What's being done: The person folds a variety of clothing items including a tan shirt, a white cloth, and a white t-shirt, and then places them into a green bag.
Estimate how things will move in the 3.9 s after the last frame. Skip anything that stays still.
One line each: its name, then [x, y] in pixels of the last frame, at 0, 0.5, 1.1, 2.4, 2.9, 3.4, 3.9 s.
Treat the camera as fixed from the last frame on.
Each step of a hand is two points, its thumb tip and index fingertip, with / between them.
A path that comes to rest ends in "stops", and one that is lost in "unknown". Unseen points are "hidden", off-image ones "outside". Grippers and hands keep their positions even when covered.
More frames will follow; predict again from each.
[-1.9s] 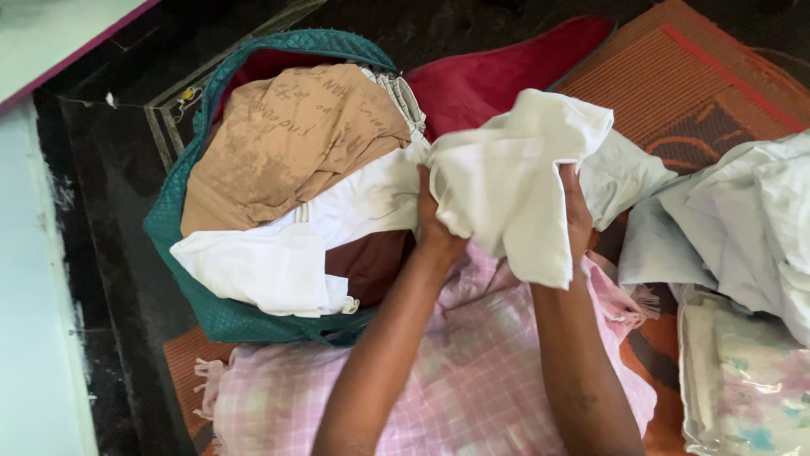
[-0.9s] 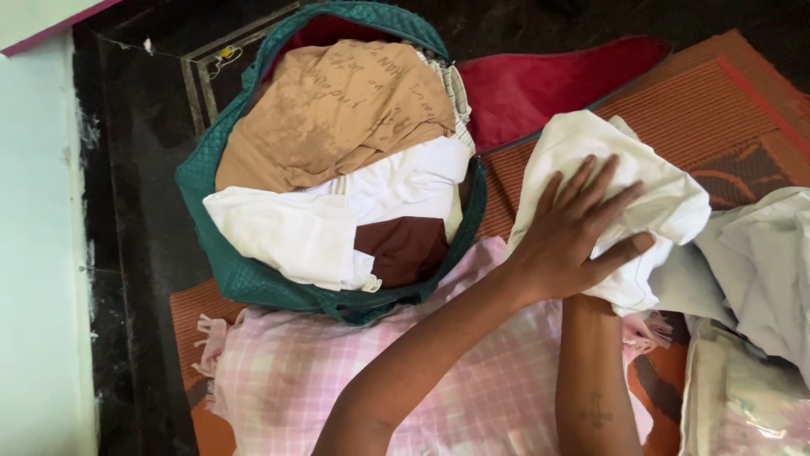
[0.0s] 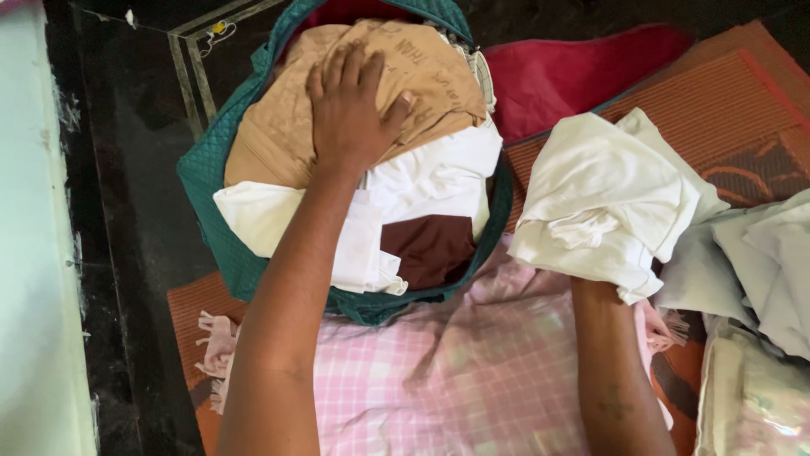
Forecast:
plain white cloth: [605, 205] [606, 65] [451, 111] [463, 115] [460, 111] [457, 107] [451, 106]
left hand: [406, 95]/[377, 48] [388, 93]/[377, 72] [387, 98]/[378, 67] [400, 106]/[392, 72] [404, 102]/[396, 71] [401, 103]/[391, 69] [405, 111]/[395, 77]
right hand: [606, 159]/[592, 126] [487, 101]/[514, 60] [440, 98]/[450, 72] [416, 97]/[436, 59] [456, 125]/[478, 96] [452, 125]/[475, 86] [426, 113]/[459, 74]

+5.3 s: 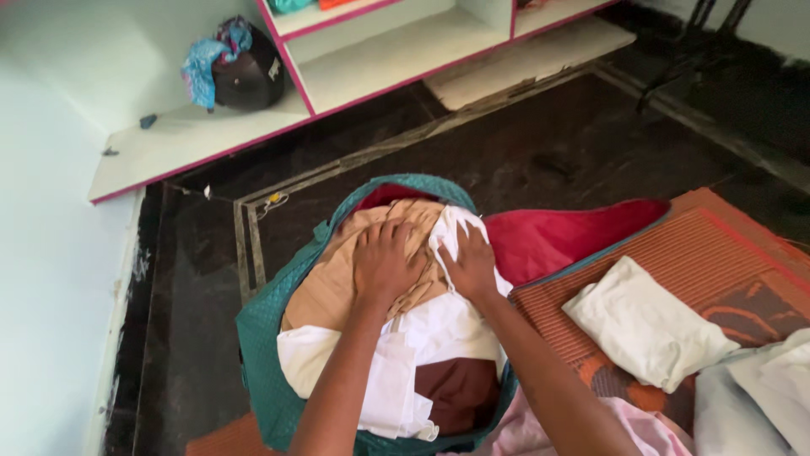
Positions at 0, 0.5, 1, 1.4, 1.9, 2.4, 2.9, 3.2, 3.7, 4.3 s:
white t-shirt with black lettering: [645, 324] [645, 324] [645, 324] [645, 324] [645, 324] [640, 308] [645, 267] [653, 272] [695, 294] [618, 236]
left hand: [422, 253]/[410, 223] [412, 240]/[406, 217] [496, 269]/[488, 234] [589, 321]/[588, 294] [614, 341]/[628, 319] [619, 337]/[633, 324] [605, 252]/[604, 233] [616, 253]/[614, 230] [690, 293]/[676, 283] [602, 208]/[595, 206]
right hand: [441, 247]/[459, 222] [475, 348]/[488, 316] [492, 331]/[507, 304] [583, 312]/[594, 294] [661, 327]/[646, 319] [647, 311]/[625, 302] [639, 319]/[630, 311] [655, 309]/[683, 311] [704, 318]/[682, 290] [660, 336]/[643, 335]

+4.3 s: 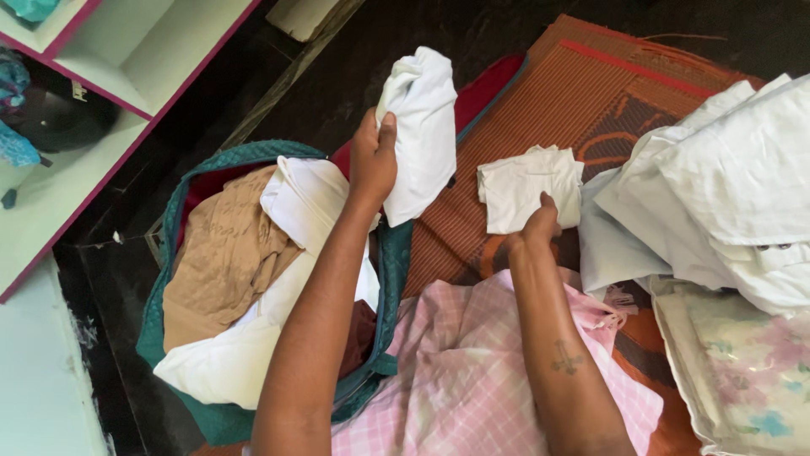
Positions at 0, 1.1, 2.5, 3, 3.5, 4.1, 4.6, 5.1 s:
white t-shirt with black lettering: [419, 133] [377, 400] [473, 371] [475, 378] [460, 385] [527, 351] [460, 379] [443, 386]
small folded cream cloth: [529, 187] [407, 271] stops
left hand: [391, 112]/[397, 109] [365, 354]/[403, 320] [350, 395]/[385, 364] [375, 391]/[381, 366] [350, 424]/[352, 385] [437, 349]/[487, 321] [400, 350]/[439, 323] [384, 351]/[399, 334]
right hand: [546, 189]/[539, 192] [375, 384]/[355, 356] [601, 294]/[570, 268] [451, 382]/[427, 323] [520, 261]/[510, 241] [707, 283]/[654, 236] [417, 398]/[399, 352] [434, 387]/[424, 346]

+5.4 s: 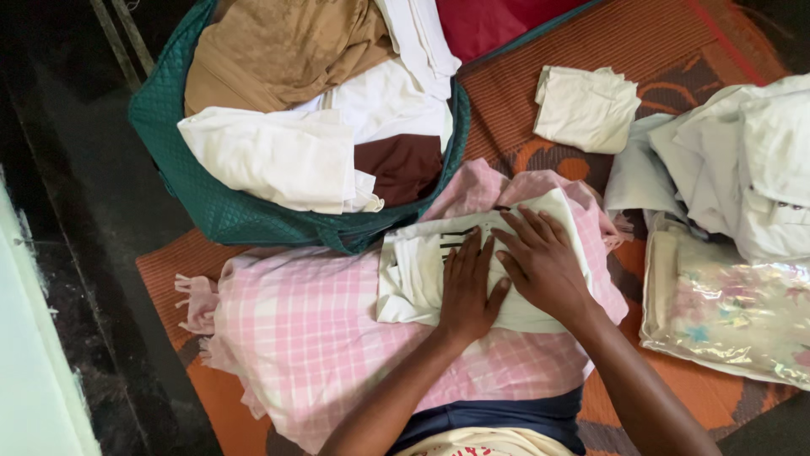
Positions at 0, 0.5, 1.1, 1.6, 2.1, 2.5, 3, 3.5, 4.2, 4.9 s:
white t-shirt with black lettering: [481, 266] [495, 266] [495, 276] [581, 263] [527, 268] [518, 274] [521, 247] [390, 159] [342, 124] [327, 80]
left hand: [510, 279]/[490, 235] [504, 276]/[496, 247] [551, 304]/[567, 304] [486, 232]/[516, 226] [478, 215]/[523, 201] [490, 241]/[507, 224] [475, 246]/[489, 224] [310, 139]/[293, 90] [300, 94]/[266, 70] [247, 14]/[220, 2]
right hand: [499, 255]/[494, 227] [566, 260]/[580, 256] [546, 270]/[534, 243] [711, 247]/[696, 237] [619, 237]/[594, 201] [499, 235]/[510, 194] [561, 242]/[560, 209] [418, 149]/[433, 105] [366, 137]/[393, 85] [374, 83]/[391, 24]

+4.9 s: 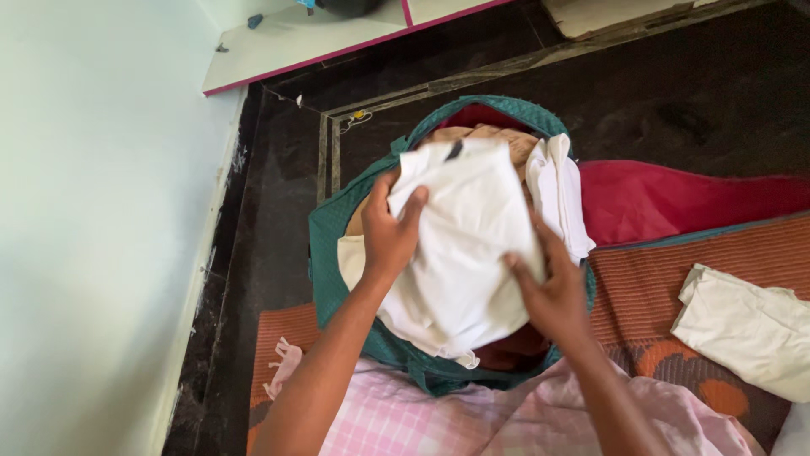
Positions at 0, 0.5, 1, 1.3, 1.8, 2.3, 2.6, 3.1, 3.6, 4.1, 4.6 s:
plain white cloth: [559, 196] [559, 196] [559, 196] [559, 196] [559, 196] [559, 196] [559, 196] [559, 196] [553, 209] [543, 204] [549, 222]
white t-shirt with black lettering: [466, 241] [483, 192] [488, 186] [495, 182] [469, 186] [474, 189] [488, 184] [479, 183] [471, 177] [467, 180] [463, 182]
left hand: [425, 191]/[408, 174] [403, 198]/[399, 184] [402, 177]/[403, 164] [404, 174]/[402, 161] [408, 171]/[399, 162] [410, 167]/[402, 163] [407, 166]/[401, 164] [408, 166]/[398, 161] [407, 161]/[395, 158] [509, 170]/[494, 139] [513, 188]/[488, 152]
right hand: [506, 258]/[535, 215] [446, 203]/[450, 172] [434, 203]/[438, 173] [413, 190]/[435, 175] [455, 175]/[477, 151] [453, 173]/[480, 146] [413, 192]/[425, 165] [416, 192]/[424, 165] [531, 220]/[548, 187] [522, 219]/[527, 188] [536, 175]/[521, 177]

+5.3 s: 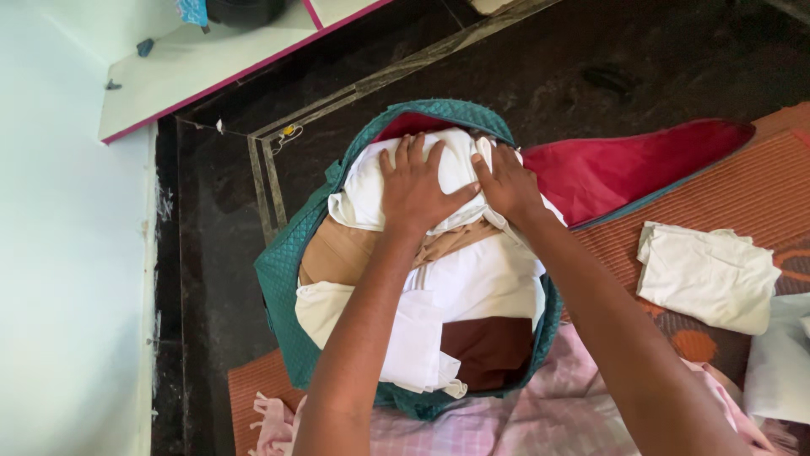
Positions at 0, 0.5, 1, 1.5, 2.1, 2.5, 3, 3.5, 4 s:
plain white cloth: [513, 196] [515, 190] [515, 197] [499, 183] [511, 195] [498, 183] [502, 189] [496, 185] [507, 182]
left hand: [476, 189]/[438, 140] [478, 185]/[438, 139] [473, 186]/[438, 142] [475, 181]/[433, 137] [476, 180]/[435, 137] [469, 187]/[435, 142] [464, 169]/[429, 135] [419, 201]/[382, 154] [413, 201]/[379, 154]
right hand: [475, 161]/[489, 143] [473, 151]/[484, 142] [474, 173]/[472, 148] [486, 210]/[507, 173] [497, 198]/[510, 178] [465, 166]/[472, 143] [486, 231]/[512, 187] [475, 252]/[503, 191] [496, 244]/[514, 200]

